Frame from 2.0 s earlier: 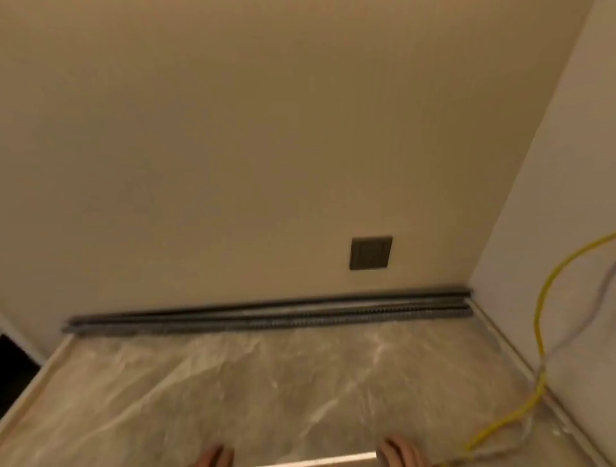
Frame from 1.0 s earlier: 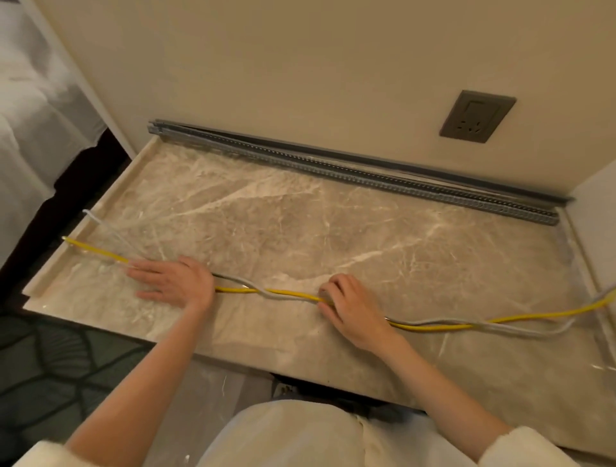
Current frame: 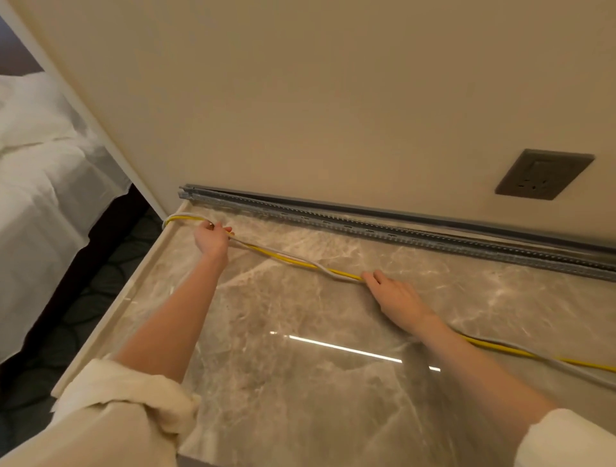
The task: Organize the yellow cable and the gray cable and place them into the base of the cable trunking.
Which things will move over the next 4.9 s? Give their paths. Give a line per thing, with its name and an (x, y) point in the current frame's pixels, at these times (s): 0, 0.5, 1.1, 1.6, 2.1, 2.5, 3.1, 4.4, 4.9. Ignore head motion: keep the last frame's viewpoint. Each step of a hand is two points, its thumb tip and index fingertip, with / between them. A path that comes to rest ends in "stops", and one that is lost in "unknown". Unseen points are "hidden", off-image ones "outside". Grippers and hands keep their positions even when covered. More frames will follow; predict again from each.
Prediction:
yellow and gray cable bundle: (351, 277) (355, 249) (414, 276) (444, 297) (445, 271) (447, 238) (440, 244) (423, 247) (423, 247)
left hand: (218, 227)/(216, 222) (229, 212)/(236, 211) (351, 266)/(346, 231) (431, 291)/(438, 277) (440, 265)/(441, 264) (453, 231)/(451, 229) (449, 242)/(446, 239) (488, 260)/(522, 247) (496, 262)/(525, 250)
right hand: (377, 291)/(364, 278) (386, 263)/(372, 248) (459, 307)/(465, 294) (570, 345)/(574, 334) (597, 314)/(601, 311) outside/(611, 268) (614, 271)/(605, 263) outside/(613, 267) outside

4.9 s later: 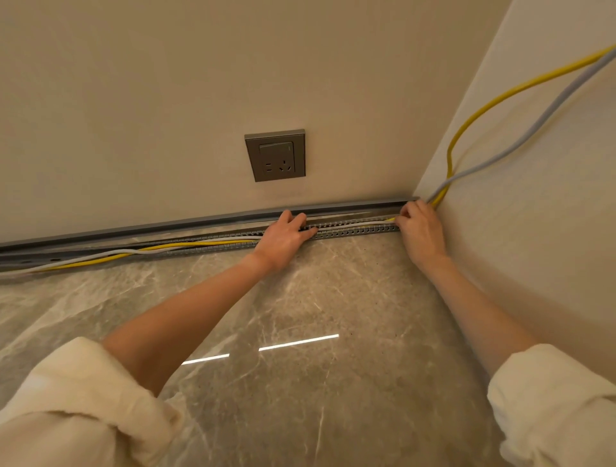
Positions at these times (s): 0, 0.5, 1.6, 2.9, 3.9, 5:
yellow and gray cable bundle: (250, 240) (252, 240) (252, 240) (206, 245) (199, 247) (134, 253)
left hand: (292, 243)/(314, 223) (294, 243)/(315, 224) (244, 246)/(242, 230) (86, 261)/(92, 251) (74, 266)/(81, 256) outside
right hand: (408, 231)/(407, 226) (407, 244)/(400, 229) (326, 264)/(324, 223) (183, 267)/(170, 241) (175, 274)/(159, 249) (15, 279)/(6, 261)

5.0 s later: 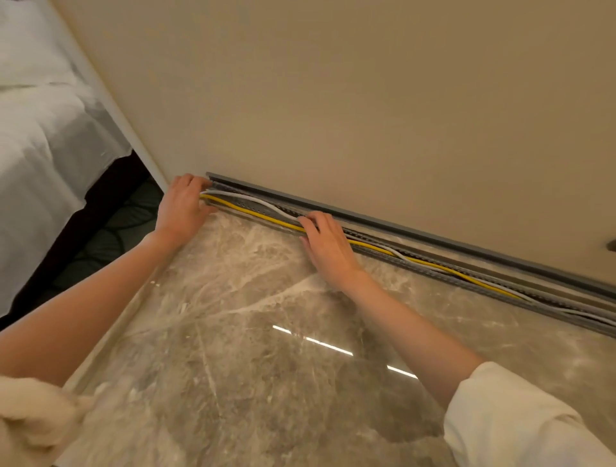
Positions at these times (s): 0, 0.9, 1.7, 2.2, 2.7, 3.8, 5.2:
left hand: (215, 205)/(206, 185) (200, 192)/(195, 195) (192, 178)/(198, 175) (217, 191)/(228, 178) (221, 191)/(228, 184) (217, 188)/(221, 186) (201, 178)/(201, 179)
right hand: (304, 237)/(302, 218) (312, 235)/(311, 220) (319, 233)/(311, 223) (315, 230)/(313, 225) (319, 232)/(309, 217) (294, 221)/(281, 218) (289, 221)/(282, 215)

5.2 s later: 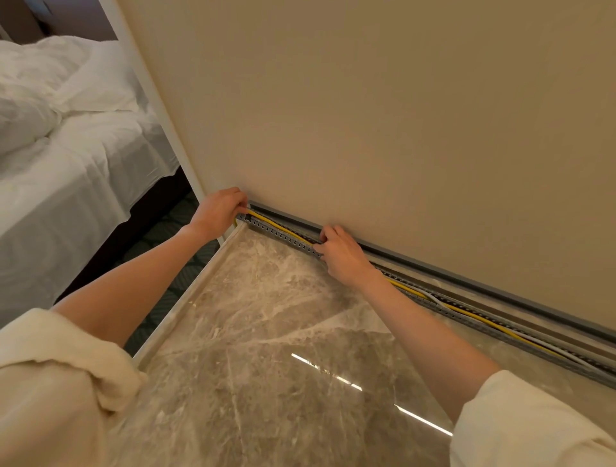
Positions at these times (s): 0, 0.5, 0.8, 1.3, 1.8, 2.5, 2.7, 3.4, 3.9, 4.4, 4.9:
yellow and gray cable bundle: (439, 302) (440, 303) (440, 302) (441, 304) (442, 304) (442, 304) (444, 306) (512, 337) stops
long gray trunking cover: (409, 263) (409, 263) (409, 263) (409, 263) (409, 263) (409, 263) (409, 263) (467, 285) (522, 303) (518, 303) (527, 311)
left hand: (244, 207)/(243, 208) (244, 208)/(247, 211) (241, 213)/(240, 210) (241, 213)/(242, 207) (233, 206)/(234, 206) (245, 228)/(251, 216) (247, 227)/(253, 214) (369, 277)/(384, 258) (530, 332)/(549, 314) outside outside
right hand: (323, 254)/(316, 247) (319, 255)/(314, 241) (320, 256)/(313, 239) (323, 256)/(312, 240) (323, 257)/(309, 238) (333, 260)/(327, 257) (341, 264)/(326, 243) (512, 369)/(512, 335) outside outside outside

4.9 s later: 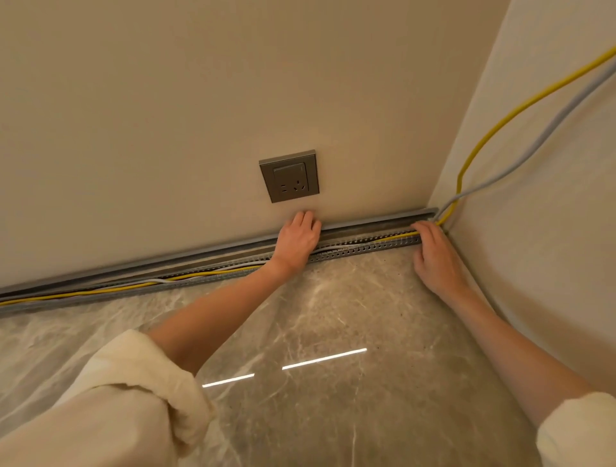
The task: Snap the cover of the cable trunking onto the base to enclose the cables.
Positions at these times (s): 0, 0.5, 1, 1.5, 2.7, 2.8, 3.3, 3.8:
yellow and gray cable bundle: (255, 266) (255, 266) (255, 266) (255, 266) (165, 277) (164, 277) (180, 280) (195, 277)
gray slotted trunking base: (241, 272) (241, 272) (241, 272) (241, 272) (228, 261) (228, 259) (223, 268) (228, 266)
long gray trunking cover: (245, 244) (243, 245) (237, 251) (242, 259) (225, 252) (225, 250) (221, 258) (229, 254)
left hand: (296, 247)/(310, 229) (289, 246)/(301, 229) (281, 244)/(308, 221) (346, 253)/(333, 240) (333, 237)/(322, 232) (333, 236)/(322, 231) (326, 239)/(323, 236) (339, 235)/(334, 233)
right hand: (420, 250)/(414, 227) (417, 216)/(410, 227) (411, 218)/(415, 220) (410, 228)/(407, 236) (436, 208)/(426, 216) (438, 208)/(427, 216) (431, 208)/(402, 211) (433, 210)/(405, 211)

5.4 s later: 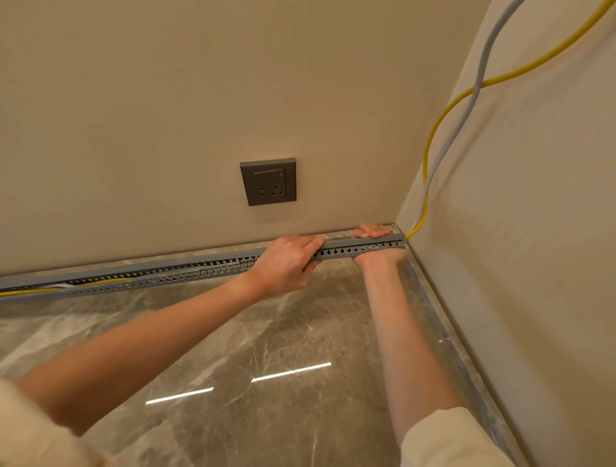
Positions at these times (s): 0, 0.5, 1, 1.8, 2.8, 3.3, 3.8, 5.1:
yellow and gray cable bundle: (116, 281) (123, 281) (156, 284) (113, 297) (194, 290) outside stops
gray slotted trunking base: (197, 274) (199, 273) (200, 286) (135, 305) (147, 299) (90, 307) (94, 310) (29, 320)
long gray trunking cover: (197, 259) (200, 260) (200, 273) (131, 291) (100, 291) (23, 296) (30, 302) outside
left hand: (315, 257)/(320, 238) (319, 259)/(323, 241) (292, 277)/(295, 255) (209, 294)/(204, 273) outside outside outside outside

